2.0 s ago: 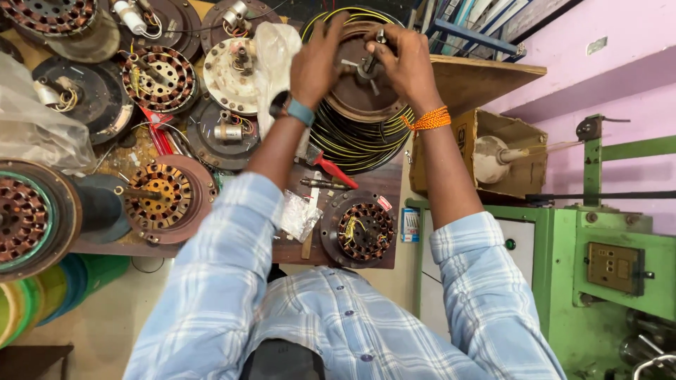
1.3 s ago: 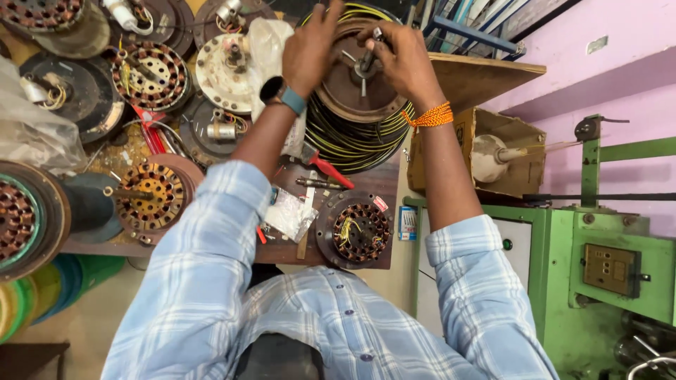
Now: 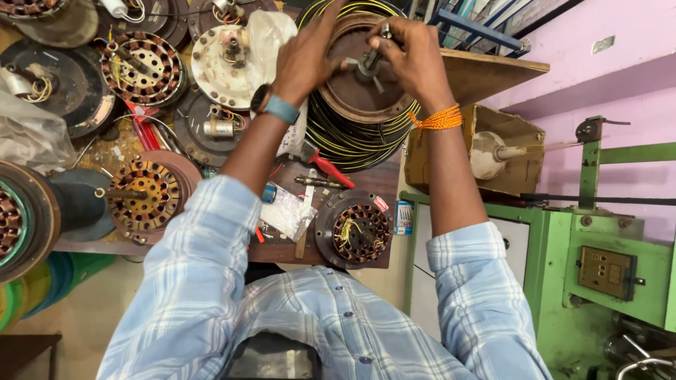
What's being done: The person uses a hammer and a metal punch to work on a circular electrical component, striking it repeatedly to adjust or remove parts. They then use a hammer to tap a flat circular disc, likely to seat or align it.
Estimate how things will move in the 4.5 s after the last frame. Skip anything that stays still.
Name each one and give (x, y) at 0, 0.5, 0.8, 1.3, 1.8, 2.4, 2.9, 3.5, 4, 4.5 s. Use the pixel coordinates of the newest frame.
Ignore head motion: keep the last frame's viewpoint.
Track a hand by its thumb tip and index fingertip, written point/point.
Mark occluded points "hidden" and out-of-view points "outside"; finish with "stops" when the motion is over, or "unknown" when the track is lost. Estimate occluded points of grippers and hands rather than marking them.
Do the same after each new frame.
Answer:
round brown fan motor cover: (364, 70) (364, 70) (364, 70) (364, 70) (364, 70) (364, 70) (366, 59) (390, 17) (308, 154) (381, 87)
metal bearing puller: (372, 58) (370, 55) (370, 52) (373, 56) (375, 51) (374, 49) (376, 44) (419, 6) (318, 173) (396, 95)
left hand: (353, 60)/outside (354, 89)/(348, 10) (357, 37)/outside (358, 73)/outside (378, 88)/outside (359, 71)/outside (362, 72)/outside outside (347, 126)/(383, 128) (358, 74)/(345, 18)
right hand: (375, 40)/(373, 34) (372, 39)/(372, 31) (371, 34)/(374, 28) (375, 38)/(375, 32) (373, 38)/(376, 30) (364, 37)/(391, 20) (347, 17)/(391, 30) outside (317, 194)/(326, 176) (438, 77)/(413, 90)

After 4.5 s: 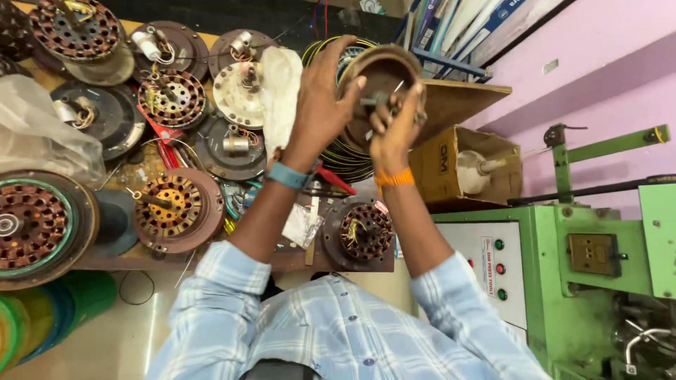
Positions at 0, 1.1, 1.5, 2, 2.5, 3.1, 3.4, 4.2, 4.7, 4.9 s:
round brown fan motor cover: (378, 98) (353, 73) (360, 73) (351, 80) (365, 68) (368, 73) (368, 75) (360, 83) stops
metal bearing puller: (391, 104) (367, 58) (372, 62) (367, 62) (378, 56) (379, 60) (380, 59) (374, 68) (372, 62) (378, 63)
left hand: (360, 85)/(349, 43) (341, 42)/(335, 1) (357, 92)/(339, 36) (348, 78)/(367, 20) (368, 84)/(356, 19) (364, 88)/(336, 33) (373, 95)/(347, 36) (354, 102)/(352, 42) unknown
right hand: (424, 87)/(404, 100) (350, 51)/(357, 46) (359, 42)/(363, 49) (359, 41)/(354, 50) (365, 46)/(371, 60) (374, 45)/(375, 42) (371, 47)/(381, 47) (363, 42)/(377, 55) (366, 43)/(367, 49) (390, 31)/(388, 39)

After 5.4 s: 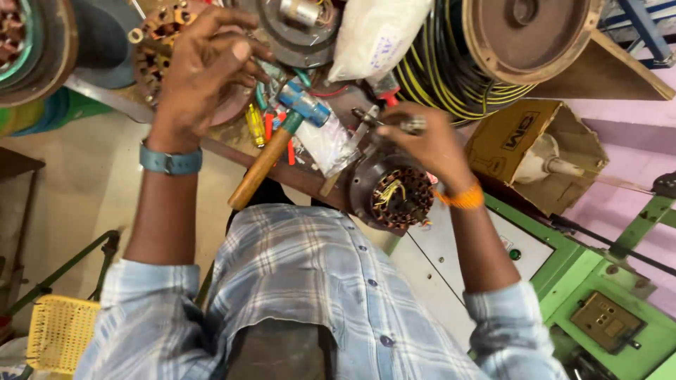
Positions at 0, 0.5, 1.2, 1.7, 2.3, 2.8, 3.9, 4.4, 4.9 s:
round brown fan motor cover: (526, 15) (526, 15) (526, 15) (526, 15) (526, 15) outside outside outside (541, 1)
metal bearing puller: (389, 123) (350, 108) stops
red-handled paintbrush: (389, 93) (389, 93) (389, 93) (417, 95) (447, 153) outside (640, 59) outside (625, 4)
left hand: (253, 49)/(257, 24) (229, 133)/(224, 119) (289, 171)/(289, 155) (331, 175)/(333, 149) (418, 165)/(427, 152) (474, 40)/outside (481, 1)/outside (475, 4)/outside outside
right hand: (388, 133)/(390, 118) (414, 122)/(414, 105) (436, 149)/(437, 142) (430, 128)/(436, 104) (437, 150)/(439, 132) outside (597, 53)/(608, 41) outside (577, 6)/(597, 1)

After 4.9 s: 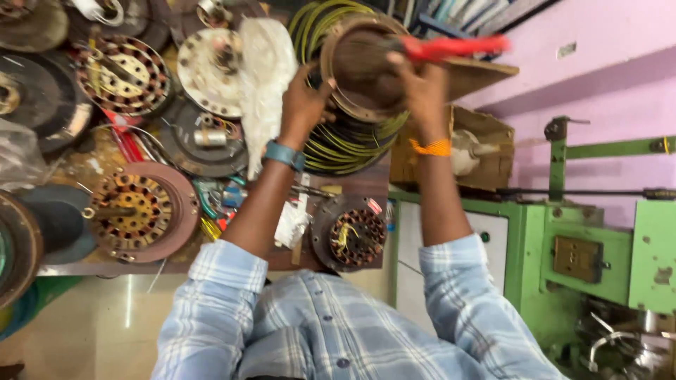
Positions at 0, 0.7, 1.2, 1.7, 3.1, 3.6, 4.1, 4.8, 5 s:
round brown fan motor cover: (369, 68) (355, 65) (345, 62) (380, 62) (367, 66) (367, 60) stops
red-handled paintbrush: (420, 49) (452, 206) (454, 213) (473, 197) hidden hidden (432, 53) (437, 114) (463, 64)
right hand: (394, 60)/(407, 51) (446, 198)/(438, 196) (450, 205)/(441, 205) (463, 187)/(452, 195) unknown

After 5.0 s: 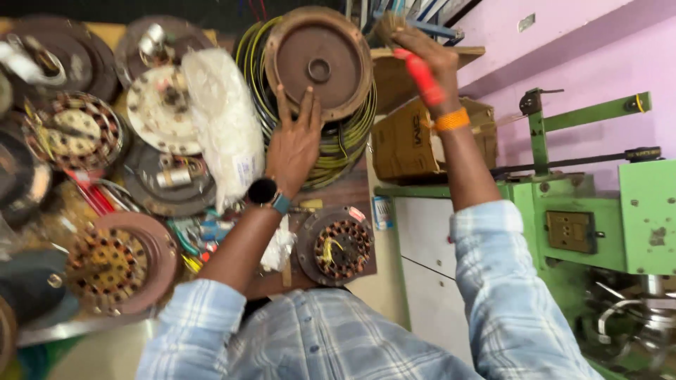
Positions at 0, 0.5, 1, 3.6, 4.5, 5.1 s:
red-handled paintbrush: (410, 58) (408, 37) outside (378, 106) outside (466, 16)
left hand: (298, 131)/(312, 95) (283, 131)/(314, 101) (322, 132)/(315, 97) (277, 45)/(269, 52) (274, 64)/(268, 46) (334, 121)/(336, 91)
right hand: (404, 59)/(400, 47) (392, 47)/(398, 28) outside (388, 92)/(389, 85) (327, 1)/outside (450, 38)/(466, 14)

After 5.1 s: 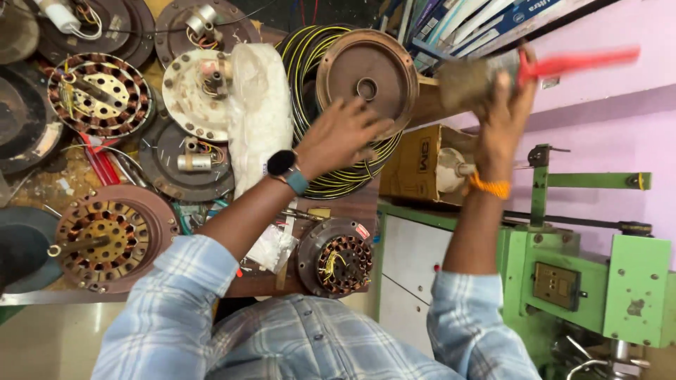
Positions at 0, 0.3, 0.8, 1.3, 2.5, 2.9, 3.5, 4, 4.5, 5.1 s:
round brown fan motor cover: (367, 84) (371, 85) (359, 116) (301, 186) outside outside (107, 339) (53, 327) (85, 305) (110, 328)
red-handled paintbrush: (523, 72) (502, 155) (416, 131) (349, 212) (358, 107) stops
left hand: (368, 138)/(377, 109) (373, 123)/(380, 107) (313, 134)/(320, 110) (246, 238)/(251, 199) outside outside outside outside outside outside/(30, 338)
right hand: (497, 85)/(514, 65) (491, 154)/(500, 140) (433, 168)/(446, 144) (382, 221)/(375, 202) outside/(151, 366) outside/(83, 357) (133, 282)/(115, 263) (145, 247)/(134, 244) (172, 266)/(178, 241) (171, 329)/(200, 279)

